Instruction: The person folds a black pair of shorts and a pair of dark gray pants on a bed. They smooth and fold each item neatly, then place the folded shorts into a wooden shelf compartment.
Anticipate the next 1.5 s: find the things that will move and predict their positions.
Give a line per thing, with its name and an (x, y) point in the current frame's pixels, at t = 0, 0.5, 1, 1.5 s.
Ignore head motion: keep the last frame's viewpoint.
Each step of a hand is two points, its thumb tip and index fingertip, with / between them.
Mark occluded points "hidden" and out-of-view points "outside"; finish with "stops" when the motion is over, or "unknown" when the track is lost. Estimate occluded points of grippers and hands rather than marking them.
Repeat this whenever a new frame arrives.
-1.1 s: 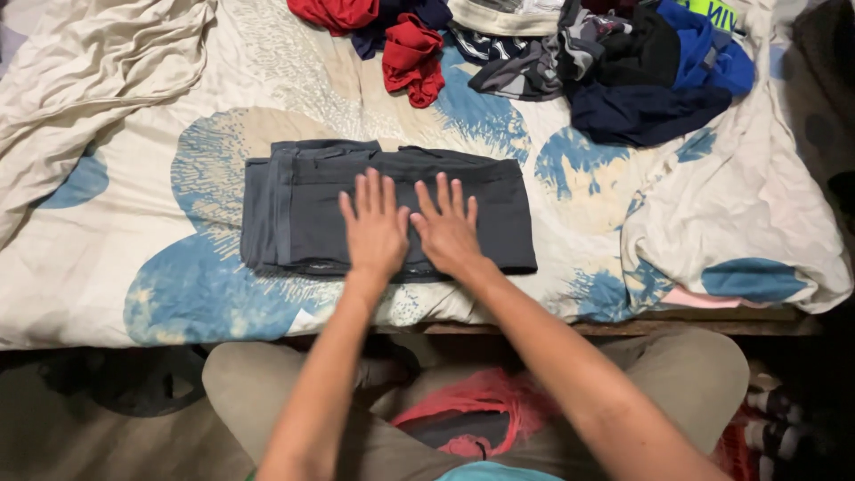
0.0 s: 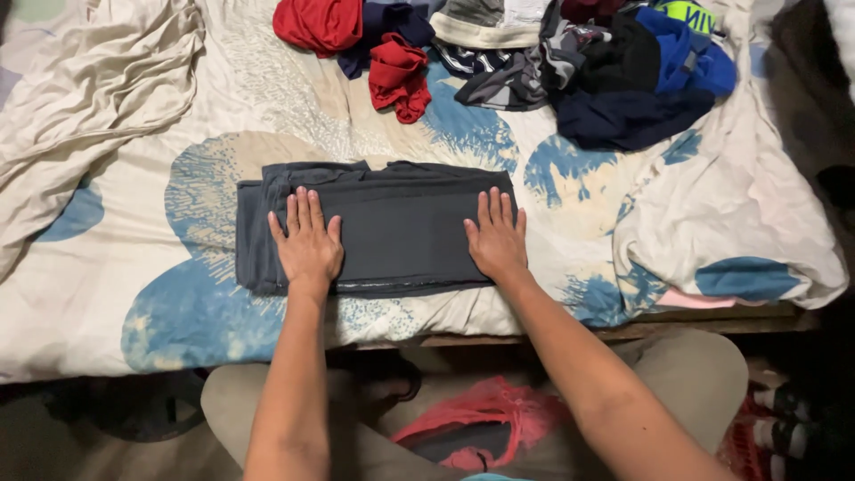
dark gray pants: (381, 228) (377, 229) (340, 228) (320, 231)
left hand: (338, 218)/(314, 194) (374, 237)/(350, 216) (371, 203)/(360, 197) (281, 223)/(269, 219)
right hand: (467, 220)/(482, 196) (493, 227)/(504, 221) (359, 250)/(371, 213) (365, 246)/(391, 238)

